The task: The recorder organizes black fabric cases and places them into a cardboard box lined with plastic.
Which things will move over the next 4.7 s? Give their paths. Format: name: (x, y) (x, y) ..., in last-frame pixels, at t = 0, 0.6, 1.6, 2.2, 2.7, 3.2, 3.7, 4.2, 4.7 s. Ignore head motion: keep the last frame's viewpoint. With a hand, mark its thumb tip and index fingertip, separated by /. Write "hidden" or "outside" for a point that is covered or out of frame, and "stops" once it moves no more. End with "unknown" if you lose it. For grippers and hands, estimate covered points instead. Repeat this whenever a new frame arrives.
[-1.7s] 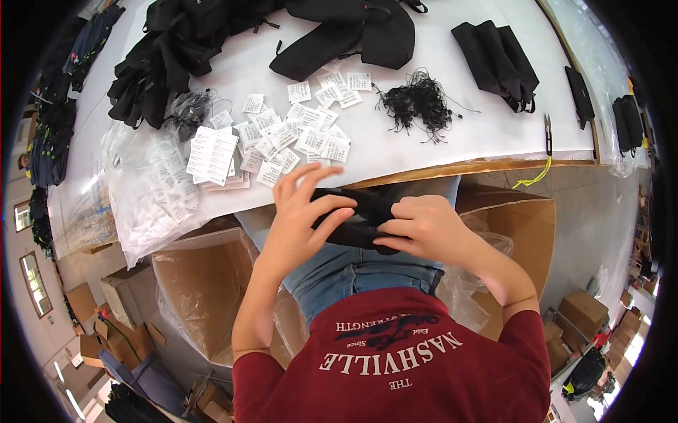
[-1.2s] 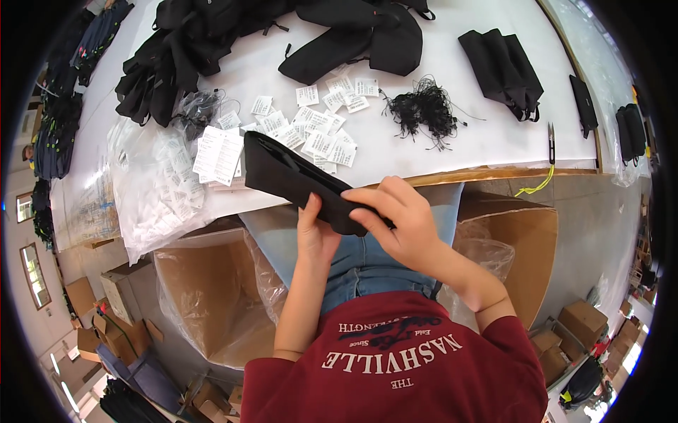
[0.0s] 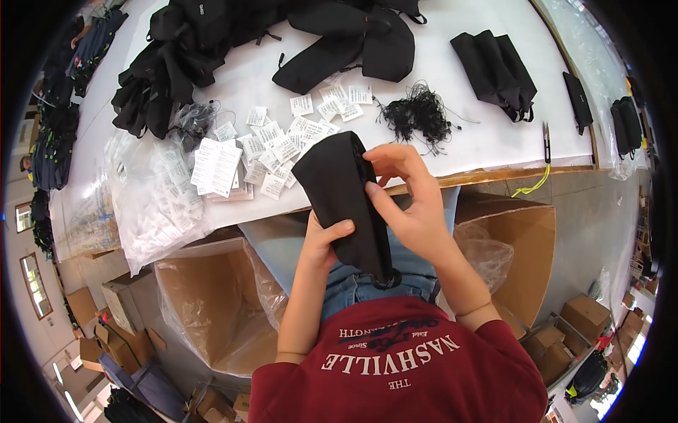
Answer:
black fabric zipper case: (344, 206) (359, 211) (348, 227) (353, 229) (332, 210) (352, 228) (323, 207) (344, 218) (352, 219)
left hand: (351, 224)/(351, 192) (358, 225)/(367, 197) (345, 206)/(354, 185) (349, 210)/(354, 195) (325, 186)/(335, 178) (346, 203)/(351, 185) (314, 180)/(325, 170) (336, 196)/(335, 183) (348, 204)/(345, 191)
right hand: (372, 187)/(369, 159) (390, 176)/(391, 167) (374, 212)/(378, 202) (395, 209)/(397, 198) (364, 276)/(362, 269) (393, 180)/(397, 172) (352, 282)/(349, 275) (385, 190)/(374, 151) (392, 180)/(383, 135)

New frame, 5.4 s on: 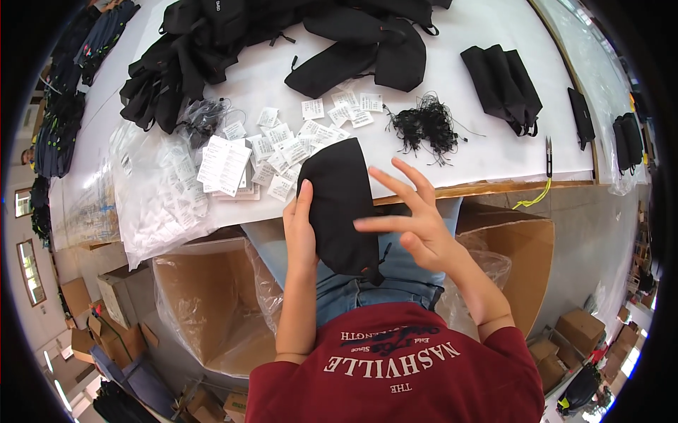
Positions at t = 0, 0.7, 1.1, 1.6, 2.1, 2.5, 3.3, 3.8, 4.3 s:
black fabric zipper case: (342, 208) (360, 186) (371, 224) (367, 228) (367, 217) (390, 230) (558, 69) (534, 86) (537, 90)
left hand: (302, 182)/(327, 178) (304, 197)/(315, 178) (323, 216)/(326, 193) (328, 228)/(331, 216) (335, 227)/(334, 210) (325, 222)/(341, 214) (224, 188)/(201, 173) (213, 170)/(185, 163) (216, 169)/(200, 162)
right hand: (401, 241)/(369, 233) (382, 232)/(378, 196) (417, 217)/(405, 190) (416, 235)/(401, 208) (412, 226)/(406, 193) (420, 234)/(411, 211) (558, 98)/(566, 84) (542, 116)/(546, 97) (478, 138)/(485, 137)

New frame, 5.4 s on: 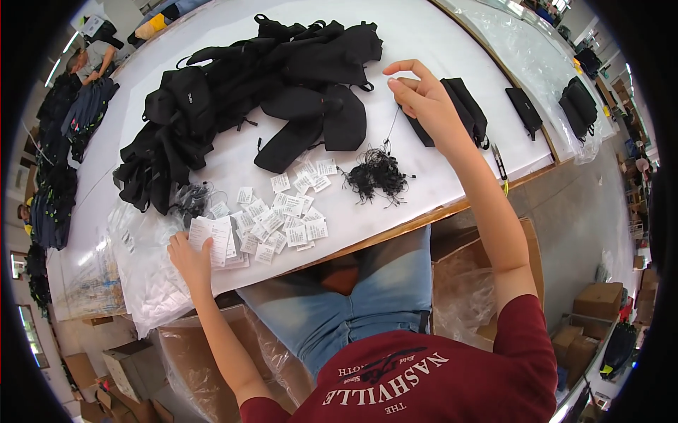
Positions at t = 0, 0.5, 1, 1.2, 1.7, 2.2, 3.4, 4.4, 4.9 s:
black fabric zipper case: (291, 104) (291, 104) (291, 104) (291, 104) (291, 104) (291, 104) (291, 104) (312, 175) (323, 208)
printed paper hang tag: (210, 239) (231, 259) (298, 258) (306, 258) (299, 262) (310, 260) (330, 277) (360, 227) (351, 238)
thin black tag string: (393, 123) (346, 160) (330, 252) (328, 251) (325, 257) (333, 250) (334, 259) (375, 222) (340, 259)
left hand: (206, 241)/(188, 237) (229, 254)/(216, 241) (326, 255)/(313, 244) (333, 256)/(316, 245) (326, 259)/(309, 249) (332, 259)/(320, 247) (325, 256)/(326, 258) (332, 203)/(320, 198) (330, 263)/(328, 253)
right hand: (387, 85)/(386, 78) (345, 132)/(348, 128) (333, 240)/(327, 231) (334, 241)/(330, 227) (335, 261)/(337, 258) (343, 255)/(345, 254) (342, 266)/(347, 264) (369, 230)/(371, 232) (344, 263)/(341, 257)

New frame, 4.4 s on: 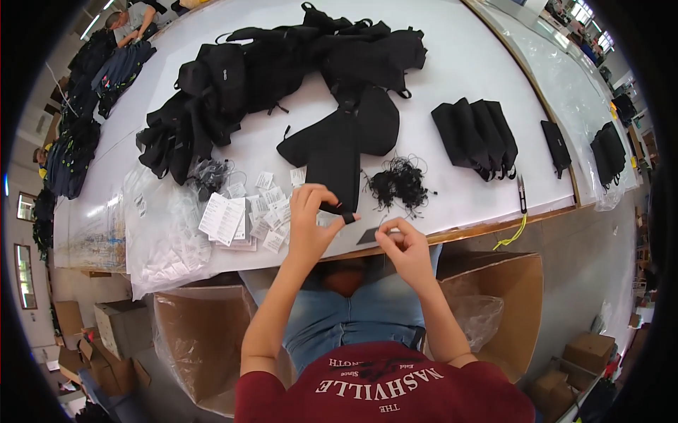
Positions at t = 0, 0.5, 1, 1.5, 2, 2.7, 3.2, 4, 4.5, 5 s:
black fabric zipper case: (333, 174) (333, 209) (327, 211) (330, 210) (331, 211) (342, 220) (348, 251) (348, 273) (347, 277) (330, 260)
printed paper hang tag: (370, 236) (363, 245) (358, 248) (355, 246) (357, 249) hidden hidden hidden hidden hidden
thin black tag string: (386, 233) (345, 262) (349, 253) (351, 258) (351, 265) hidden hidden hidden hidden hidden
left hand: (347, 206)/(336, 199) (334, 264)/(334, 255) (319, 257)/(319, 256) (343, 262)/(342, 258) (347, 268)/(343, 264) (370, 296)/(365, 291) (333, 269)/(343, 249) (336, 289)/(344, 276) (334, 314)/(344, 301) (336, 305)/(333, 293)
right hand: (379, 240)/(380, 241) (348, 267)/(346, 261) (373, 247)/(377, 242) (361, 251)/(363, 254) (357, 262)/(362, 264) (368, 240)/(361, 251) (366, 270)/(375, 265) (373, 279)/(378, 276) (374, 265)/(378, 261) (376, 275)/(370, 238)

